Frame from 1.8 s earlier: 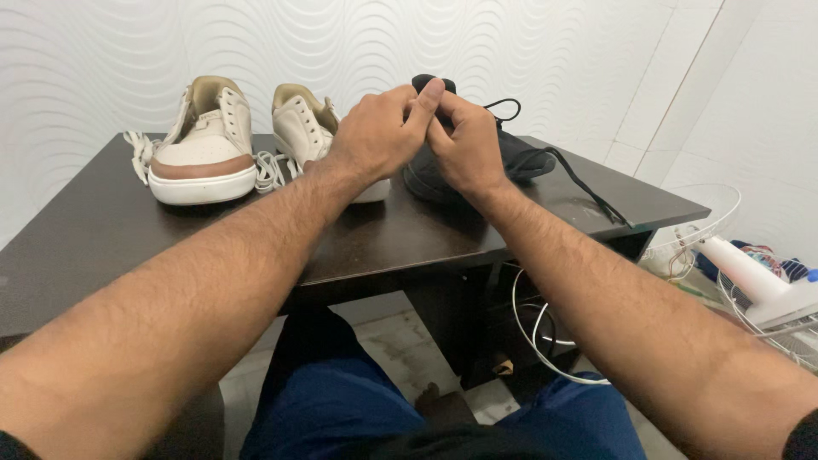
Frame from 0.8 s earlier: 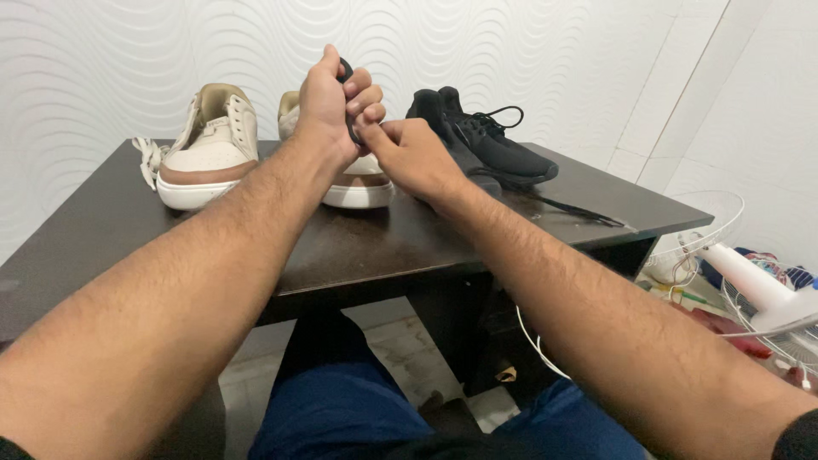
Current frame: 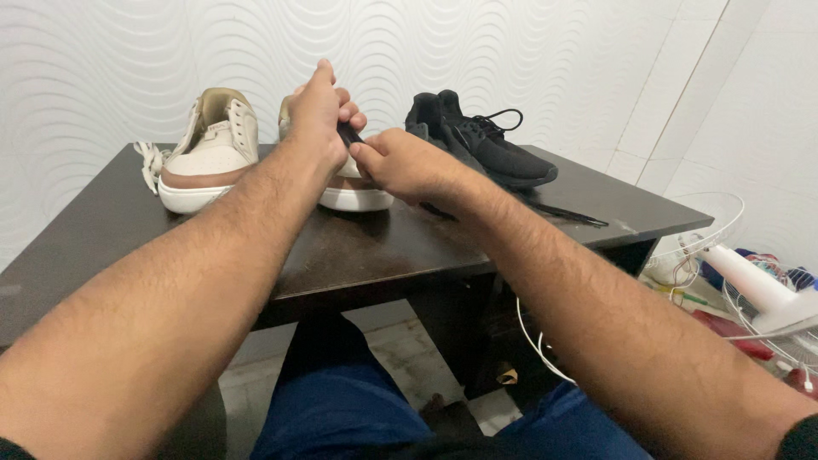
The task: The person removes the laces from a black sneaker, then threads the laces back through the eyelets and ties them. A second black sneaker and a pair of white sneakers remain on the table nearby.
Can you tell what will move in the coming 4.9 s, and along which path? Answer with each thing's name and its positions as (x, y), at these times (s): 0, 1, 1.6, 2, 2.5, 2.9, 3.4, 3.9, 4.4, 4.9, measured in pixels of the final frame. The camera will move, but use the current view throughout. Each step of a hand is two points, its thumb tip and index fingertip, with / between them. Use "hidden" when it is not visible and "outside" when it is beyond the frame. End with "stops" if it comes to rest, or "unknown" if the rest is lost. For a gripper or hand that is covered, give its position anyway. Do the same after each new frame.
black shoelace: (348, 133) (387, 116) (364, 117) (351, 113) (352, 119) (358, 117) (395, 96) (412, 84) (403, 88) (414, 109)
left hand: (319, 58)/(334, 75) (393, 53)/(385, 102) (352, 61)/(353, 76) (334, 54)/(351, 63) (319, 57)/(340, 73) (339, 77)/(358, 95) (384, 55)/(389, 127) (437, 86)/(417, 138) (411, 69)/(413, 128) (441, 122)/(426, 144)
right hand: (355, 151)/(373, 185) (414, 89)/(424, 129) (390, 139)/(404, 176) (374, 145)/(385, 173) (360, 134)/(369, 148) (365, 139)/(371, 150) (390, 136)/(405, 167) (420, 84)/(421, 116) (417, 77)/(411, 112) (435, 64)/(414, 86)

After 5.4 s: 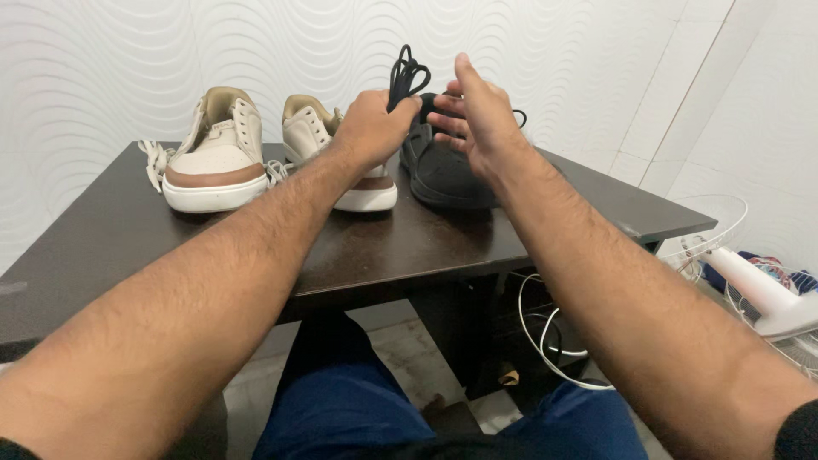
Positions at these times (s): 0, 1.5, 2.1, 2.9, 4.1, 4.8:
black shoelace: (405, 82) (394, 58) (400, 66) (390, 154) (345, 156) (345, 156)
black sneaker: (444, 169) (444, 169) (444, 169) (444, 169) (439, 152) (407, 152)
left hand: (414, 102)/(410, 129) (398, 66)/(413, 99) (407, 67)/(403, 100) (370, 179)/(361, 166) (366, 174)/(355, 164) (376, 157)/(383, 146)
right hand: (458, 57)/(441, 85) (400, 97)/(396, 119) (406, 112)/(403, 131) (398, 173)/(411, 183) (451, 176)/(484, 155) (420, 187)/(428, 158)

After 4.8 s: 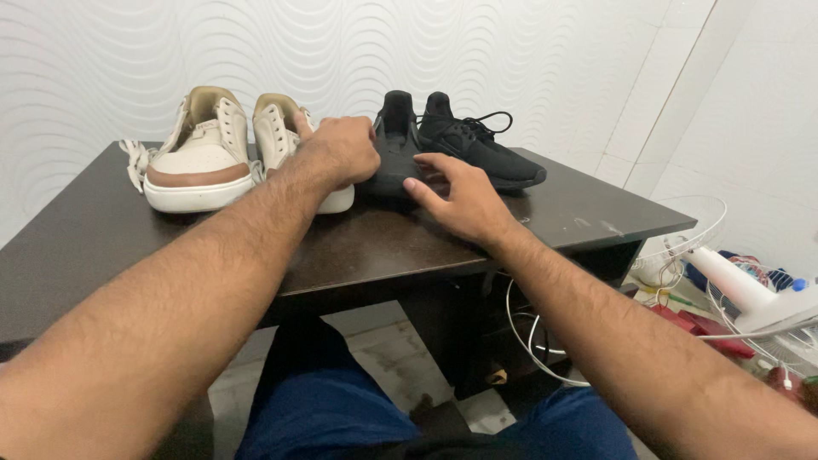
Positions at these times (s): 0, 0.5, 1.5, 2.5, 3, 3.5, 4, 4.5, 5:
black sneaker: (396, 151) (402, 143) (396, 121) (377, 120) stops
black sneaker: (483, 149) (476, 145) (450, 177) (444, 191) (441, 200) stops
black shoelace: (478, 126) (478, 126) (478, 126) (459, 139) (462, 146) (447, 152) (452, 159) stops
left hand: (366, 157)/(373, 145) (424, 190)/(406, 155) (422, 165)/(420, 141) (443, 129)/(445, 123) (442, 107)/(437, 109) (381, 81)/(371, 54) (451, 134)/(442, 142) (451, 148)/(447, 144) (448, 140)/(452, 124)
right hand: (410, 186)/(419, 158) (494, 173)/(508, 151) (459, 162)/(479, 153) (473, 162)/(474, 148) (486, 153)/(480, 157) (481, 147)/(478, 143) (470, 149)/(463, 146) (470, 150)/(464, 145) (466, 143)/(471, 122)

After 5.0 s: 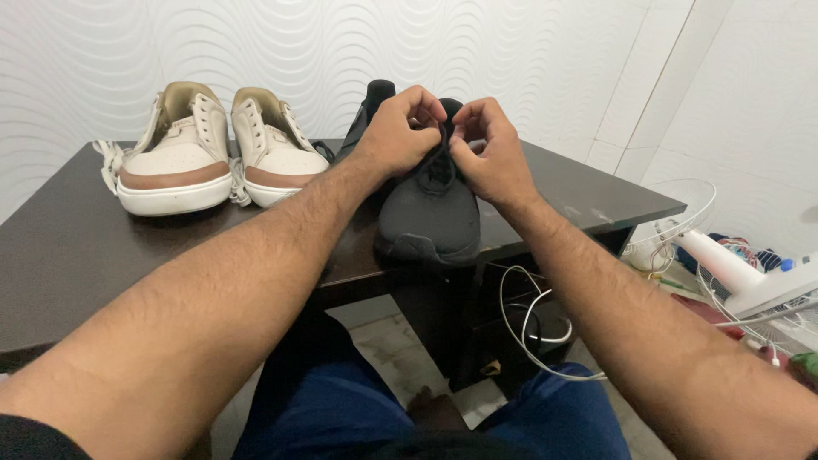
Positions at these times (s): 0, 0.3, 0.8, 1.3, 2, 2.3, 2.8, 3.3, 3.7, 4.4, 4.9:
black shoelace: (442, 153) (435, 152) (431, 149) (433, 156) (432, 153) (431, 154) (434, 149) (443, 145) (455, 135) (453, 156) (455, 153)
left hand: (435, 135)/(439, 119) (435, 129)/(438, 102) (425, 126)/(427, 124) (440, 132)/(437, 135) (435, 130)/(434, 139) stops
right hand: (453, 138)/(458, 117) (449, 143)/(452, 105) (447, 138)/(454, 105) (449, 141)/(454, 110) (454, 141)/(454, 108) (445, 143)/(444, 114) (451, 139)/(449, 111) (455, 136)/(459, 105) (519, 71)/(526, 45) (459, 144)/(461, 137) (464, 130)/(469, 128)

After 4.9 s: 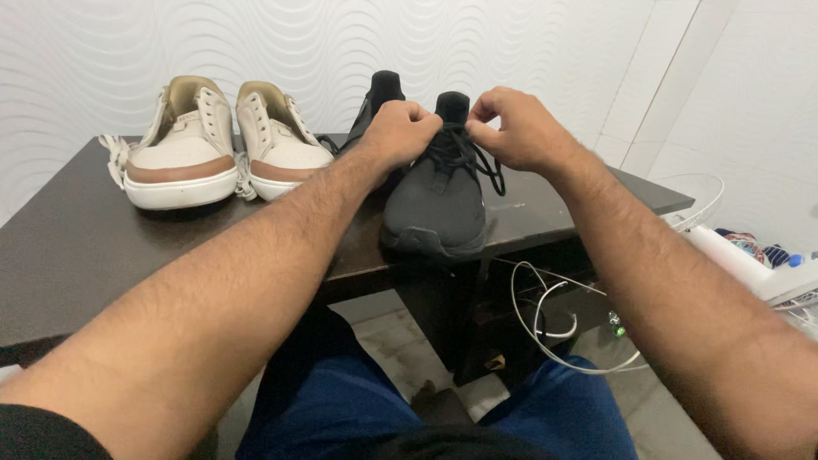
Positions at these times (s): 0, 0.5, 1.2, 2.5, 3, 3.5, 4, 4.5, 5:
black shoelace: (460, 148) (476, 135) (443, 137) (433, 139) (448, 144) (453, 152) (447, 149) (437, 147) (446, 148)
left hand: (436, 123)/(434, 133) (433, 122)/(430, 131) (429, 106)/(427, 94) (387, 42)/(402, 60) (361, 71)/(347, 57) (448, 129)/(449, 133) (426, 51)/(438, 110) (204, 49)/(259, 77) (378, 86)/(360, 88)
right hand: (470, 125)/(475, 123) (568, 94)/(581, 85) (493, 147)/(500, 141) (471, 157)/(473, 144) (512, 145)/(513, 135) (479, 168)/(472, 134) (487, 178)/(477, 162) (510, 155)/(549, 150) (492, 151)/(500, 153)

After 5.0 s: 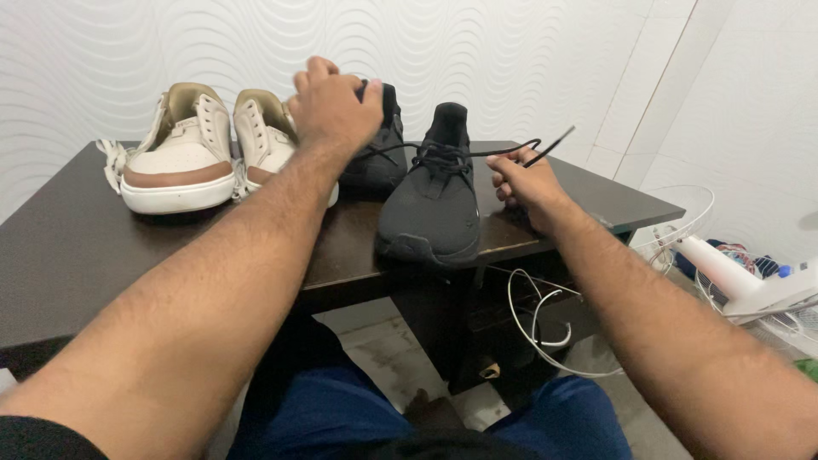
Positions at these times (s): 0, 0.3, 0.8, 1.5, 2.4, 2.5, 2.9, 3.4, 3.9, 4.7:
left hand: (375, 94)/(357, 96) (381, 106)/(380, 111) (429, 146)/(436, 147) (424, 144)/(430, 143) (438, 136)/(432, 138) (434, 126)/(430, 128) (451, 138)/(434, 149) (434, 133)/(410, 142) (421, 135)/(419, 126) (368, 92)/(371, 84)
right hand: (488, 158)/(496, 160) (510, 153)/(517, 163) (493, 114)/(491, 99) (449, 138)/(444, 147) (467, 160)/(454, 146) (469, 163)/(457, 149) (469, 163)/(458, 143) (471, 160)/(459, 144) (453, 151)/(451, 151) (468, 144)/(458, 143)

